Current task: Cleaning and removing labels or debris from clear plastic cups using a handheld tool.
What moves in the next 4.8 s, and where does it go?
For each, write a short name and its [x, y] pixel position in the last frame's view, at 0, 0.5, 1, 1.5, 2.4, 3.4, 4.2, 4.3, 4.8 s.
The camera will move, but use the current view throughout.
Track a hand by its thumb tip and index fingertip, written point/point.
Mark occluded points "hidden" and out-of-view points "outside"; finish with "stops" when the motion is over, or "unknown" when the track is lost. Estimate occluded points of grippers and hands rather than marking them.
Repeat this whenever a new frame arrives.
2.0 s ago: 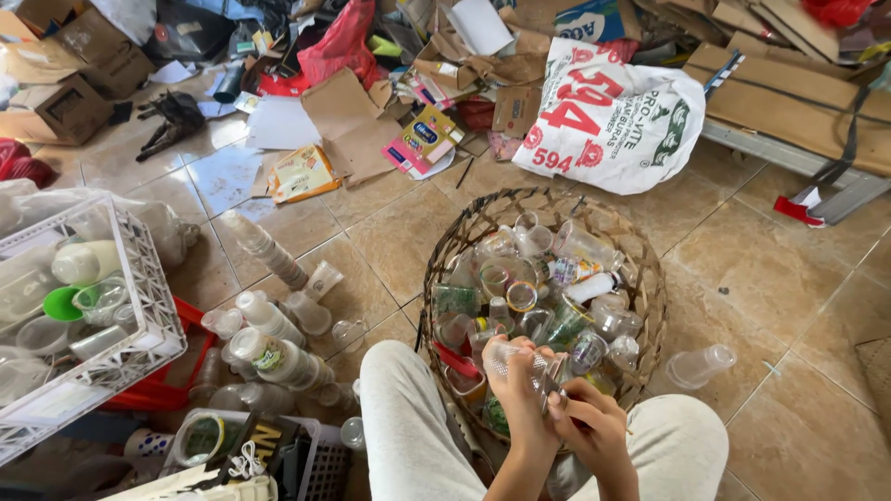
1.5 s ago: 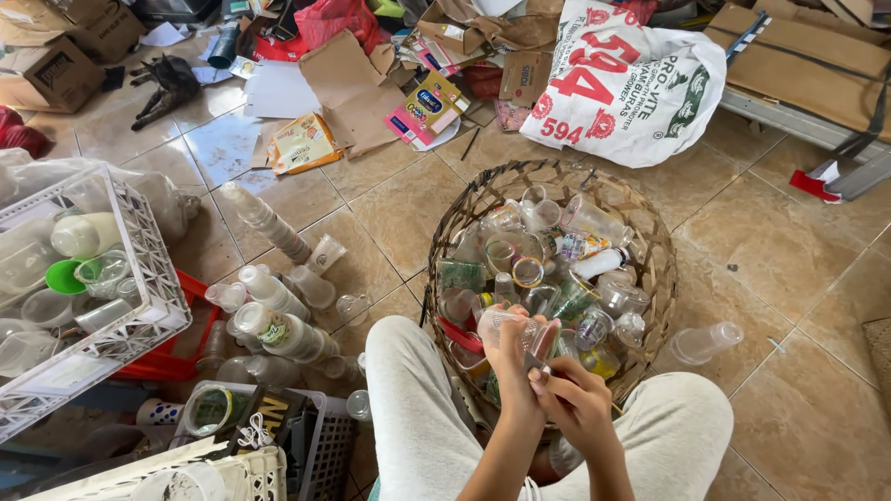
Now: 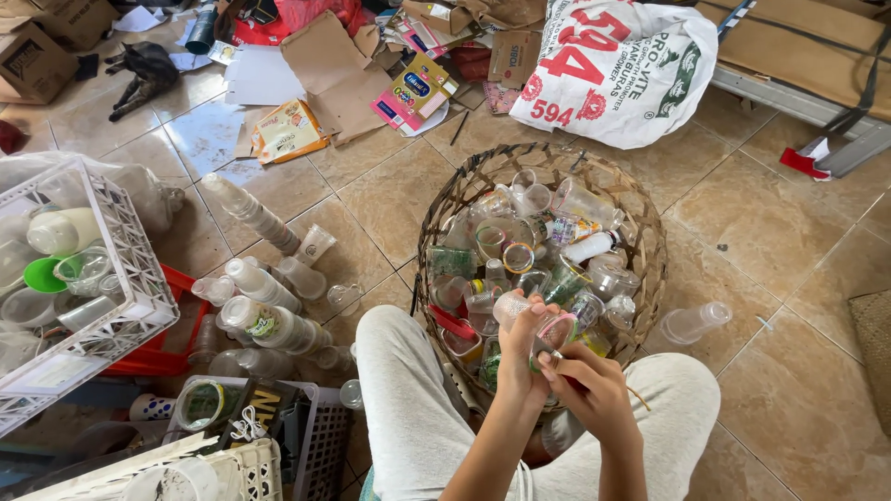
clear plastic cup with colorful rim: [536, 326] [531, 326] [517, 322] [512, 320] [524, 350] [510, 326] [509, 335] [510, 332] [515, 325]
red-handled utility knife: [575, 372] [572, 372] [566, 367] [570, 371] [603, 376] [549, 378] [572, 360] [566, 378] [567, 373]
left hand: [539, 310]/[521, 295] [533, 314]/[513, 291] [533, 314]/[500, 289] [528, 312]/[491, 288] [548, 335]/[495, 324] [511, 315]/[492, 292] [526, 323]/[494, 296] [521, 319]/[493, 291] [520, 318]/[495, 289]
right hand: [542, 371]/[545, 367] [540, 370]/[543, 366] [542, 349]/[541, 350] [542, 363]/[543, 352] [574, 373]/[579, 362] [523, 372]/[523, 363] [548, 351]/[549, 342] [538, 370]/[540, 372] [541, 368]/[545, 359]

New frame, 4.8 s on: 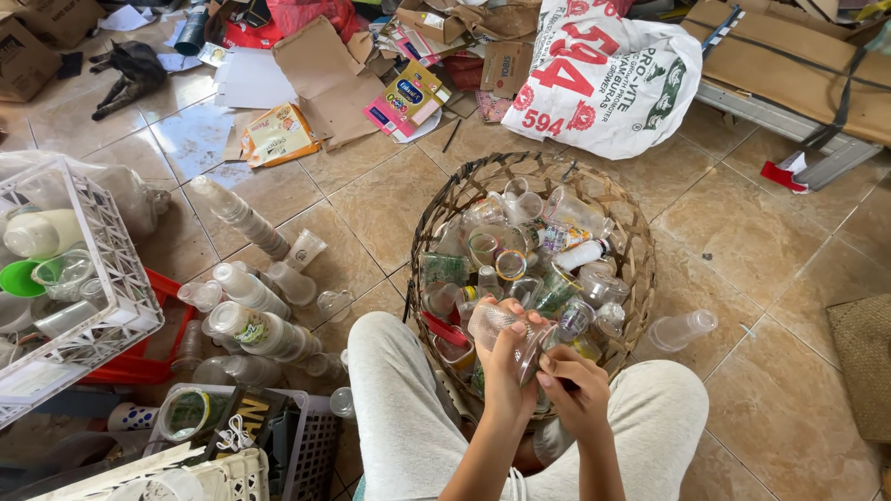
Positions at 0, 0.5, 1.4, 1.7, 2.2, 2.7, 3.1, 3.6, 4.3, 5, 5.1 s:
clear plastic cup with colorful rim: [512, 334] [516, 344] [525, 336] [523, 331] [531, 328] [522, 335] [526, 339] [525, 334] stops
red-handled utility knife: [564, 381] [582, 371] [579, 384] [561, 382] [571, 385] [596, 397] [586, 402] [589, 377] [582, 385] stops
left hand: [518, 327]/[493, 297] [533, 341]/[496, 304] [525, 333]/[505, 299] [503, 310]/[506, 292] [535, 317]/[514, 282] [534, 333]/[491, 286] [529, 335]/[498, 289] [525, 328]/[495, 282] [522, 315]/[493, 281] [530, 318]/[502, 283] [530, 318]/[503, 283]
right hand: [538, 377]/[542, 368] [561, 360]/[561, 349] [570, 378]/[569, 371] [555, 387]/[555, 344] [558, 387]/[562, 332] [597, 379]/[595, 331] [583, 384]/[570, 340] [580, 371]/[570, 336] [558, 389]/[560, 343] stops

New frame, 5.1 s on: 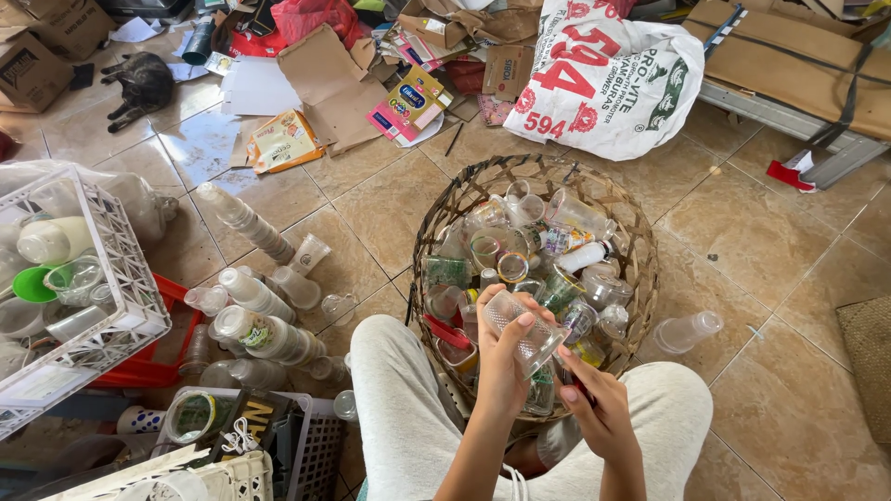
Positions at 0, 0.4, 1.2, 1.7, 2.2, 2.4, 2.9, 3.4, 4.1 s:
clear plastic cup with colorful rim: [522, 331] [521, 330] [520, 332] [514, 328] [495, 321] [494, 320] [495, 319] [500, 318] [528, 309]
red-handled utility knife: [581, 390] [590, 390] [588, 386] [595, 378] [603, 377] [608, 376] [612, 375] [593, 372] [582, 389]
left hand: [527, 322]/[501, 286] [526, 321]/[498, 286] [529, 323]/[494, 286] [515, 316]/[493, 283] [484, 304]/[476, 280] [483, 303]/[475, 279] [485, 303]/[477, 278] [487, 307]/[497, 288] [536, 332]/[493, 270]
right hand: [561, 391]/[560, 350] [567, 391]/[565, 350] [569, 386]/[564, 351] [576, 376]/[576, 341] [577, 369]/[590, 338] [579, 359]/[582, 349] [579, 358]/[584, 347] [576, 369]/[576, 332] [560, 389]/[561, 360]

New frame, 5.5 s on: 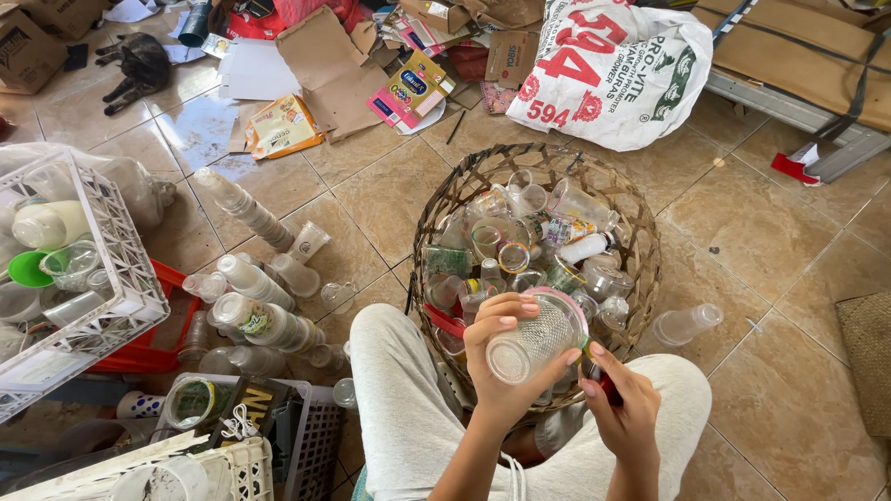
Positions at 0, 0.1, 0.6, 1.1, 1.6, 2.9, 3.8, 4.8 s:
clear plastic cup with colorful rim: [536, 337] [537, 337] [536, 339] [545, 343] [550, 353] [470, 343] [489, 321] [532, 319]
red-handled utility knife: [604, 381] [604, 382] [602, 379] [596, 362] [591, 358] [608, 388] [612, 370] [588, 392]
left hand: [574, 356]/[511, 323] [574, 355]/[511, 325] [573, 355]/[514, 329] [579, 344]/[531, 343] [574, 352]/[544, 363] [482, 341]/[442, 339] [500, 312]/[466, 290] [517, 321]/[523, 270]
right hand: [581, 383]/[596, 348] [581, 383]/[594, 348] [586, 378]/[593, 348] [588, 357]/[591, 329] [587, 355]/[591, 326] [607, 344]/[585, 317] [585, 341]/[582, 332] [591, 375]/[584, 332]

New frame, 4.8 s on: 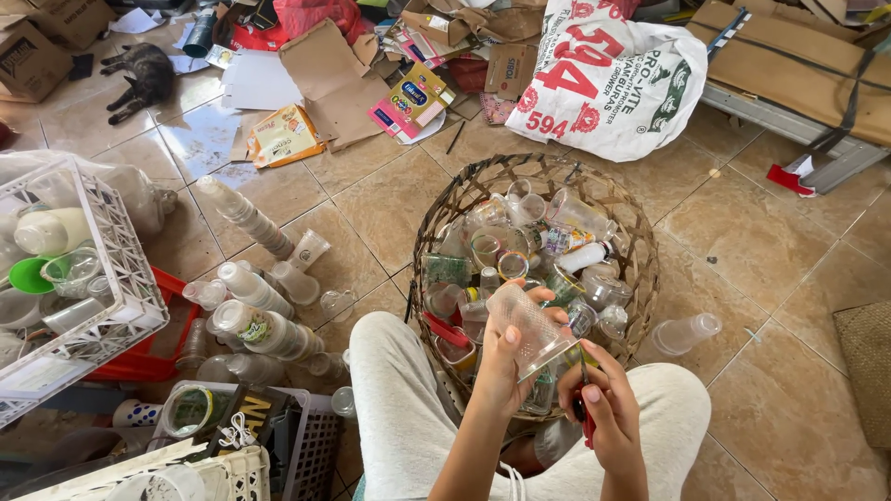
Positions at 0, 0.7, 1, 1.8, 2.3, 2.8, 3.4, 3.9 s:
clear plastic cup with colorful rim: [530, 328] [518, 320] [500, 329] [499, 345] stops
red-handled utility knife: [586, 402] [583, 392] [566, 402] [565, 398] [609, 380] [567, 389] [565, 392] [566, 377]
left hand: [515, 331]/[521, 280] [488, 315]/[491, 274] [451, 306]/[472, 285] [463, 311]/[463, 301] [474, 310]/[475, 306] [470, 312]/[469, 315] [471, 309]/[469, 312] [481, 304]/[481, 304]
right hand: [589, 386]/[582, 342] [559, 389]/[552, 361] [537, 401]/[527, 376] [536, 393]/[529, 374] [585, 366]/[584, 366] [537, 381]/[536, 372] [533, 387]/[527, 377] [532, 376]/[527, 361]

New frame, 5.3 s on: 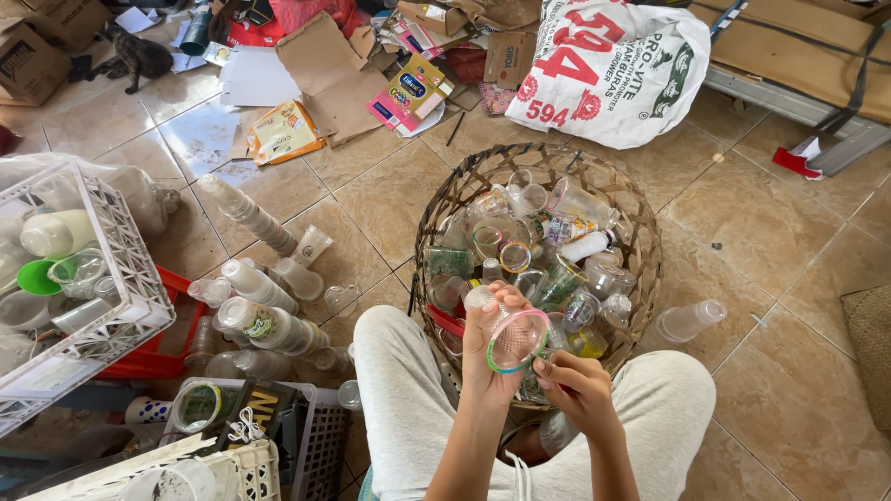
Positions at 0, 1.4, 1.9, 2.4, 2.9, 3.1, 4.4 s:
red-handled utility knife: [562, 381] [588, 381] [602, 385] [581, 369] [561, 376] [557, 374] [587, 342]
left hand: [491, 307]/[488, 288] [476, 313]/[471, 295] [487, 313]/[483, 292] [501, 307]/[491, 293] [482, 307]/[483, 290] [478, 303]/[478, 287] [492, 304]/[482, 300]
right hand: [535, 381]/[532, 367] [561, 373]/[561, 379] [576, 378]/[577, 384] [552, 360]/[551, 349] [535, 379]/[529, 368] [526, 374]/[523, 359] [570, 326]/[564, 326]

